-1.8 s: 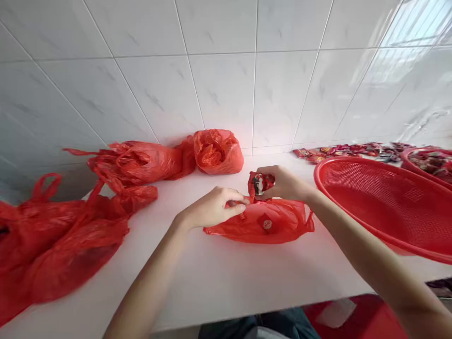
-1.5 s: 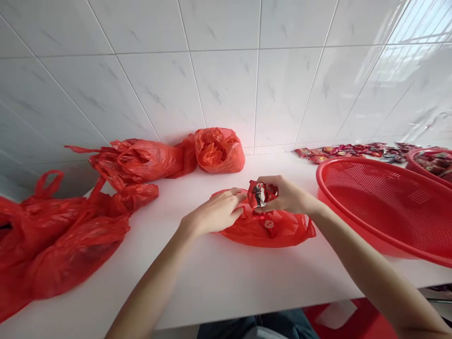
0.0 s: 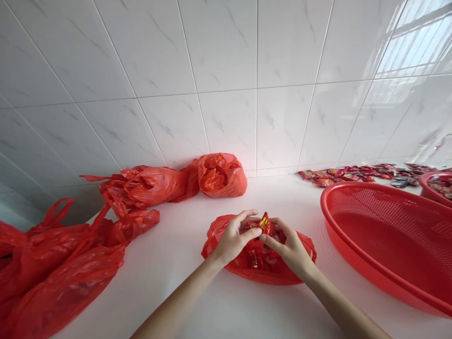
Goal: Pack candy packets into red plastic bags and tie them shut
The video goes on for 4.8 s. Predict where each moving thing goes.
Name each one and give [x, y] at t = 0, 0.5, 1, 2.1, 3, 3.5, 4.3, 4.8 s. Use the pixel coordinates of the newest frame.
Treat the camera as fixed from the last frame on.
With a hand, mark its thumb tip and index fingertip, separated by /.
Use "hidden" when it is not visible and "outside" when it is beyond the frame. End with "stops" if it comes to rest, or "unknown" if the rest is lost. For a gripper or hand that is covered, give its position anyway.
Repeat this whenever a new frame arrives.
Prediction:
handful of red candy packets: [263, 232] [261, 230] [260, 231] [254, 232] [274, 218] [271, 222] [256, 235] [266, 231]
left hand: [262, 228]/[261, 215] [260, 223]/[263, 219] [258, 224]/[261, 227] [251, 215]/[241, 231] unknown
right hand: [259, 232]/[260, 227] [259, 234]/[260, 234] [264, 236]/[260, 229] [261, 237]/[253, 227] [275, 224]/[274, 221] [269, 228]/[274, 233] [262, 239]/[263, 240] [274, 227]/[273, 235]

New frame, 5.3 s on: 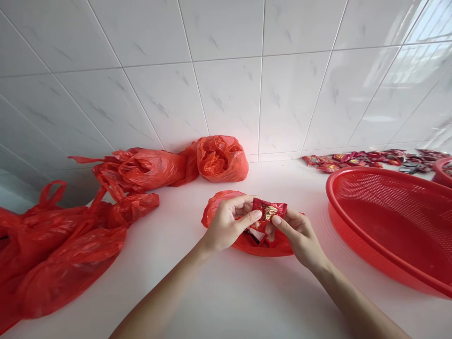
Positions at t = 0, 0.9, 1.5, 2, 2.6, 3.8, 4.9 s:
red plastic bag: [256, 243] [256, 243] [259, 233] [256, 232] [248, 215] [266, 223] [258, 216]
handful of red candy packets: [268, 215] [269, 215] [254, 226] [254, 226] hidden hidden hidden
left hand: [264, 212]/[266, 209] [265, 212]/[255, 230] [235, 207]/[233, 220] [210, 206]/[212, 208] [184, 118]/[177, 119] [258, 158]/[256, 150] [260, 161]/[258, 144]
right hand: [273, 216]/[266, 222] [272, 217]/[267, 224] [287, 209]/[284, 211] [300, 230]/[289, 203] [334, 109]/[331, 102] [281, 152]/[277, 135] [258, 166]/[260, 167]

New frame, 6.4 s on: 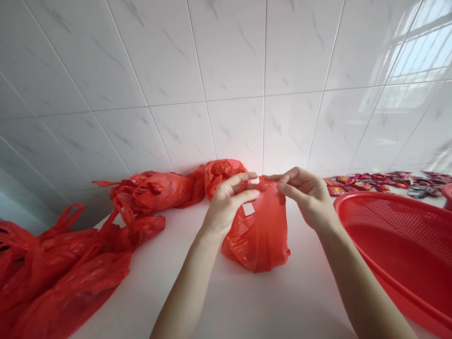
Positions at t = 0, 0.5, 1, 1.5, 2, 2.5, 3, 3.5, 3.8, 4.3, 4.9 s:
red plastic bag: [259, 234] [258, 234] [258, 222] [266, 222] [263, 221] [256, 234] [264, 240] [259, 241] [260, 240] [254, 238] [257, 236]
left hand: [262, 190]/[258, 176] [259, 185]/[253, 170] [220, 181]/[212, 162] [239, 203]/[240, 188] [226, 182]/[227, 179] [249, 191]/[251, 195] [261, 195]/[269, 194] [249, 191]/[254, 200] [264, 205]/[247, 215] [259, 193]/[262, 204] [251, 200]/[254, 198]
right hand: [277, 183]/[284, 189] [259, 205]/[260, 200] [286, 170]/[286, 179] [285, 170]/[288, 180] [288, 170]/[292, 177] [260, 185]/[265, 201] [258, 200]/[267, 207] [266, 216]/[266, 219] [271, 209]/[263, 210] [262, 203]/[265, 199] [278, 222]/[277, 224]

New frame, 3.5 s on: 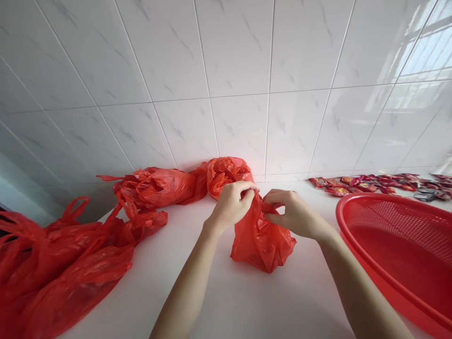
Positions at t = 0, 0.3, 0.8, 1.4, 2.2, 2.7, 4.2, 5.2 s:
red plastic bag: [261, 239] [262, 238] [256, 236] [259, 234] [262, 238] [256, 243] [281, 228] [263, 214]
left hand: [252, 189]/[257, 198] [267, 203]/[250, 213] [262, 191]/[265, 203] [253, 198]/[257, 197] [275, 206]/[269, 205] [250, 173]/[242, 191] [286, 212]/[286, 213] [250, 171]/[254, 174]
right hand: [268, 214]/[269, 217] [274, 208]/[266, 208] [266, 202]/[269, 198] [281, 221]/[280, 223] [262, 192]/[268, 197] [245, 236]/[245, 225] [273, 178]/[275, 186] [270, 188]/[259, 189]

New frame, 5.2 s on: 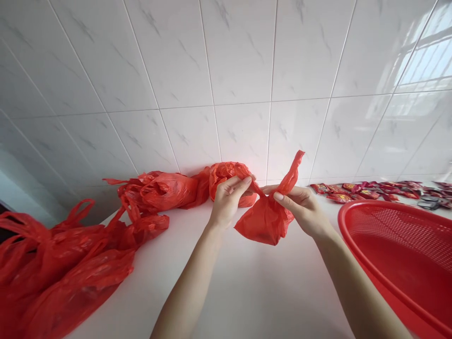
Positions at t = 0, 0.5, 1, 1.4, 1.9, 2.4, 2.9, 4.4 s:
red plastic bag: [266, 219] [259, 245] [267, 243] [266, 242] [265, 253] [260, 251] [259, 243] [261, 238]
left hand: [252, 177]/[257, 179] [251, 175]/[250, 187] [248, 175]/[248, 188] [252, 178]/[255, 184] [261, 184]/[255, 198] [252, 177]/[247, 190] [248, 176]/[246, 190] [251, 178]/[254, 177]
right hand: [273, 194]/[262, 195] [266, 210]/[267, 222] [268, 206]/[259, 217] [269, 203]/[265, 218] [259, 217]/[260, 231] [265, 236]/[261, 221] [257, 220]/[253, 214] [257, 218]/[260, 216]

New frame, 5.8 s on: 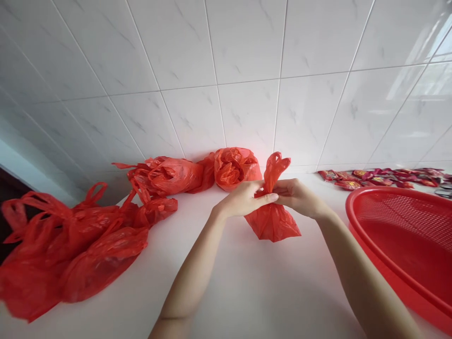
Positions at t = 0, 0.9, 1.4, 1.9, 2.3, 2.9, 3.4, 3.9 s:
red plastic bag: [273, 218] hidden hidden [126, 197] stops
round stuffed red plastic bag: [237, 169] [237, 169] [237, 169] [237, 169] [237, 169] [240, 170] [237, 170] [239, 178]
right hand: [266, 199]/[264, 200] [320, 230]/[302, 206] [314, 247]/[293, 216] [300, 251]/[282, 217] [261, 268]/[255, 253] [259, 296]/[249, 267] [253, 281]/[248, 258] [248, 201]/[242, 172]

